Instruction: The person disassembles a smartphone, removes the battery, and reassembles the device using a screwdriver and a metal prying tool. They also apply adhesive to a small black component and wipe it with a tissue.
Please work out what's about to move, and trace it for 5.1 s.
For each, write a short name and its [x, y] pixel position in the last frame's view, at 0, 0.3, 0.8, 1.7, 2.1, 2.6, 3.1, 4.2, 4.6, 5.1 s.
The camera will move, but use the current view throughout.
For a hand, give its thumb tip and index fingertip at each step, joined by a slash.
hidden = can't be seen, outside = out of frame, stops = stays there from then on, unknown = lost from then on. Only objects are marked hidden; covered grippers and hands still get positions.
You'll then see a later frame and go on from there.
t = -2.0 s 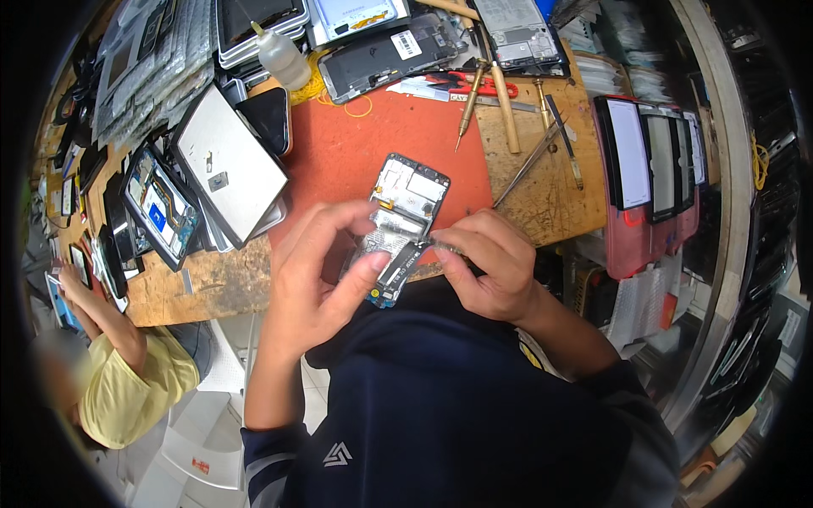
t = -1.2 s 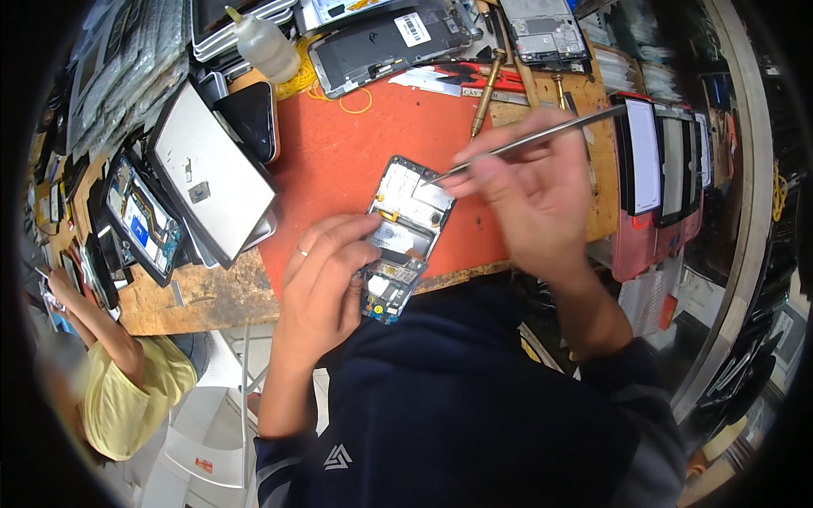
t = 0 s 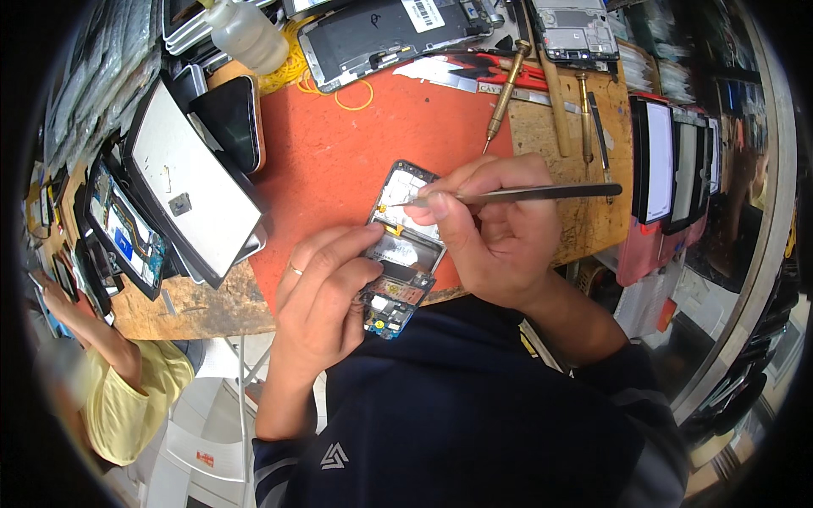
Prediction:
opened smartphone: [403, 249] [403, 249] [403, 250] [399, 248] [402, 246] [400, 253] [398, 250] [373, 234] [382, 222] [381, 218]
blue phone motherboard: [399, 288] [398, 287] [398, 287] [397, 282] [398, 274] [430, 199] [421, 189] [344, 171] stops
long metal tweezers: [508, 194] [504, 194] [509, 218] [506, 231] [548, 213] [574, 187] stops
left hand: [365, 279]/[370, 264] [363, 279]/[369, 263] [364, 280]/[371, 262] [357, 276]/[368, 258] [362, 270]/[377, 250] [397, 191]/[406, 160] [339, 244]/[348, 221] [340, 289]/[340, 279] [417, 306]/[419, 299] [415, 295]/[416, 286]
right hand: [440, 203]/[461, 182] [440, 200]/[459, 181] [434, 210]/[456, 194] [416, 216]/[433, 207] [442, 184]/[471, 157] [476, 231]/[487, 199] [453, 210]/[459, 185] [412, 214]/[369, 179] [469, 282]/[467, 275] [462, 288]/[461, 277]

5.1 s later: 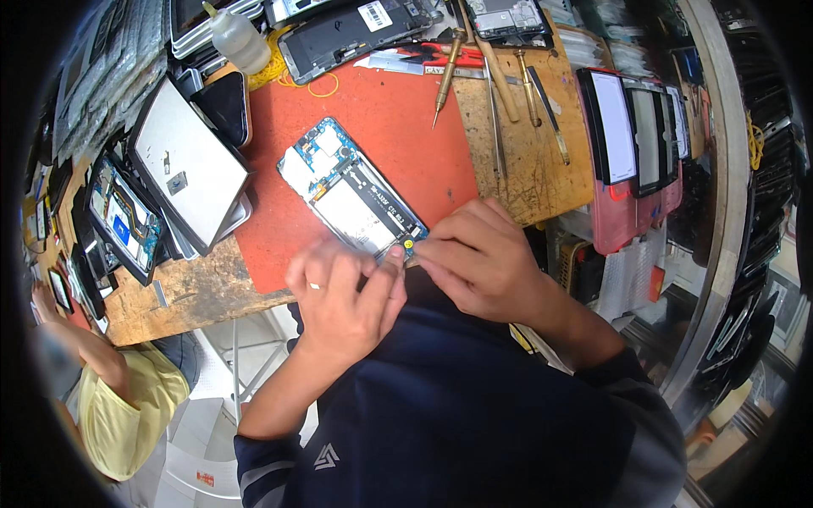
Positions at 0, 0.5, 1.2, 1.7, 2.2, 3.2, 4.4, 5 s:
brass precision screwdriver: [528, 90] [528, 90] [528, 90] [528, 90] [528, 90] [528, 90] [393, 66] [380, 160]
left hand: [392, 272]/[391, 261] [396, 266]/[394, 253] [404, 258]/[402, 258] [405, 264]/[405, 252] [394, 266]/[393, 251] [240, 304]/[233, 293] [292, 237]/[280, 229] [305, 233]/[292, 231]
right hand: [433, 255]/[429, 242] [416, 210]/[423, 205] [377, 141]/[384, 146] [426, 208]/[436, 210] [537, 99]/[545, 100] [409, 99]/[400, 80] [366, 46]/[373, 19] [333, 175]/[324, 131]

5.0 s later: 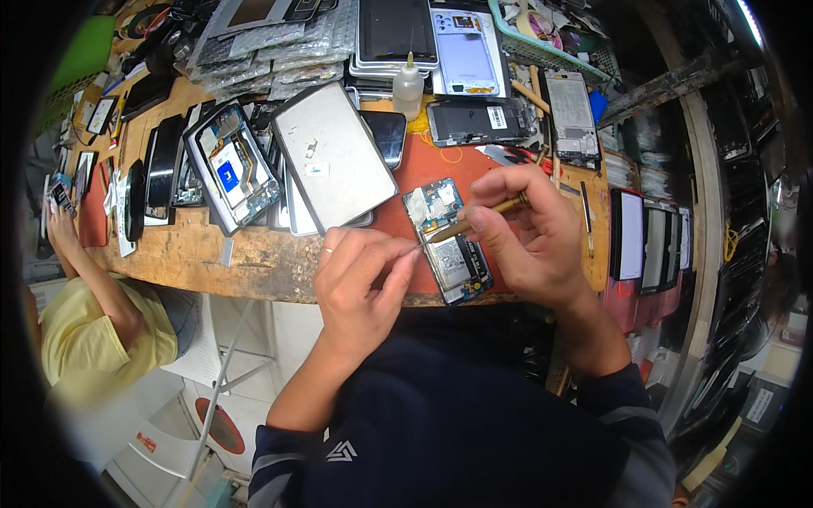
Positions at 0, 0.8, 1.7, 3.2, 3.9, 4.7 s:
left hand: [409, 252]/[407, 246] [412, 266]/[398, 249] [419, 267]/[415, 230] [417, 270]/[417, 231] [421, 286]/[422, 250] [398, 240]/[410, 207]
right hand: [469, 215]/[473, 186] [446, 224]/[434, 201] [439, 233]/[425, 213] [450, 233]/[412, 197] [470, 227]/[459, 202] [511, 201]/[505, 171]

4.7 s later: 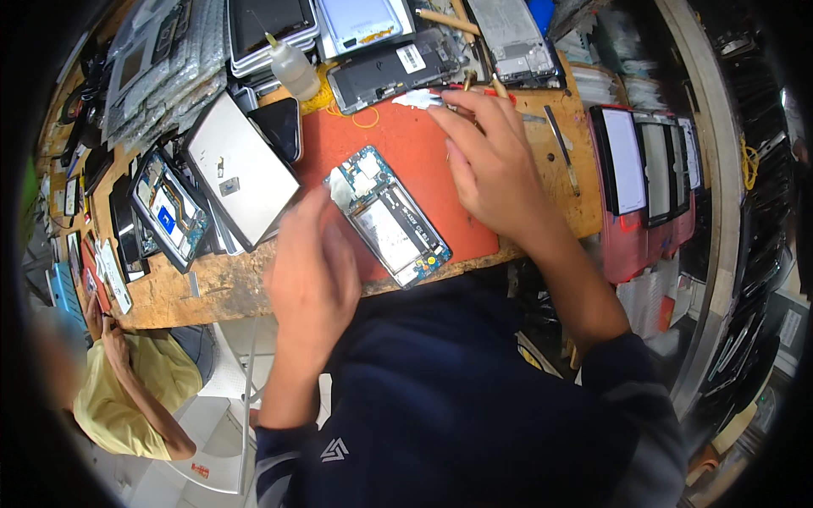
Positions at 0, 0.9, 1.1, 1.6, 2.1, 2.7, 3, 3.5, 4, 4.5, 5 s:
opened smartphone: [387, 217] [385, 216] [384, 216] [391, 225] [398, 230] [396, 229] [397, 229] [399, 227] [405, 196] [410, 229] [412, 229]
blue phone motherboard: [357, 178] [358, 177] [358, 177] [358, 190] [357, 200] [357, 200] [358, 199] [361, 194] hidden hidden hidden
left hand: [332, 230]/[330, 194] [353, 252]/[354, 211] [355, 247]/[361, 201] [347, 260]/[356, 226] [358, 262]/[365, 226] [357, 261]/[366, 225] [352, 262]/[359, 224] [342, 251]/[355, 223] [364, 229]/[356, 189] [377, 234]/[378, 222] [380, 227]/[374, 223]
right hand: [457, 150]/[436, 118] [419, 283]/[426, 219] [411, 297]/[420, 226] [420, 286]/[423, 222] [432, 286]/[428, 229] [432, 288]/[427, 230] [431, 285]/[426, 227] [431, 283]/[427, 225] [456, 233]/[432, 195] [433, 233]/[434, 225] [421, 230]/[434, 229]

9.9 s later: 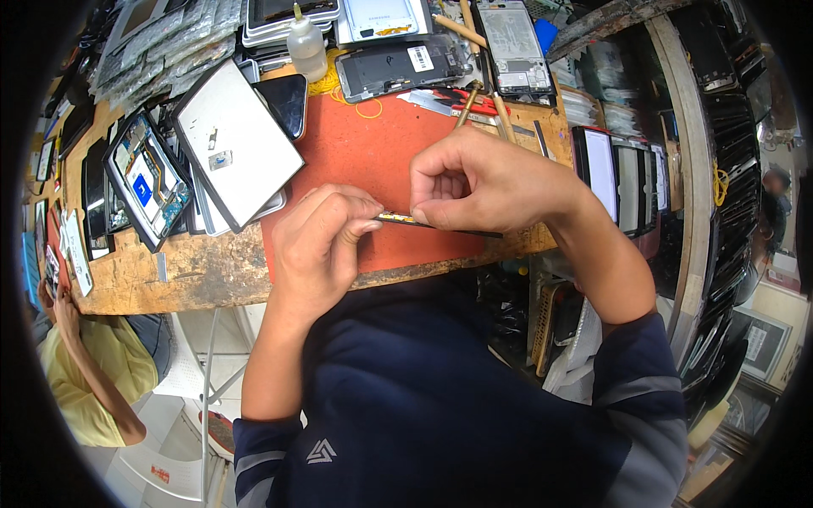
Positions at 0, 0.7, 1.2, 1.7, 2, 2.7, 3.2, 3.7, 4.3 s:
opened smartphone: [406, 220] [416, 205] [470, 145] [464, 111] [461, 124] [463, 131] [456, 137] [423, 144] [391, 222]
right hand: [421, 221]/[432, 223] [423, 191]/[418, 192] [515, 111]/[435, 100] [517, 82]/[429, 61] [513, 91]/[426, 72] [533, 113]/[427, 89] [522, 118]/[416, 102] [456, 145]/[399, 122] [413, 252]/[433, 206]

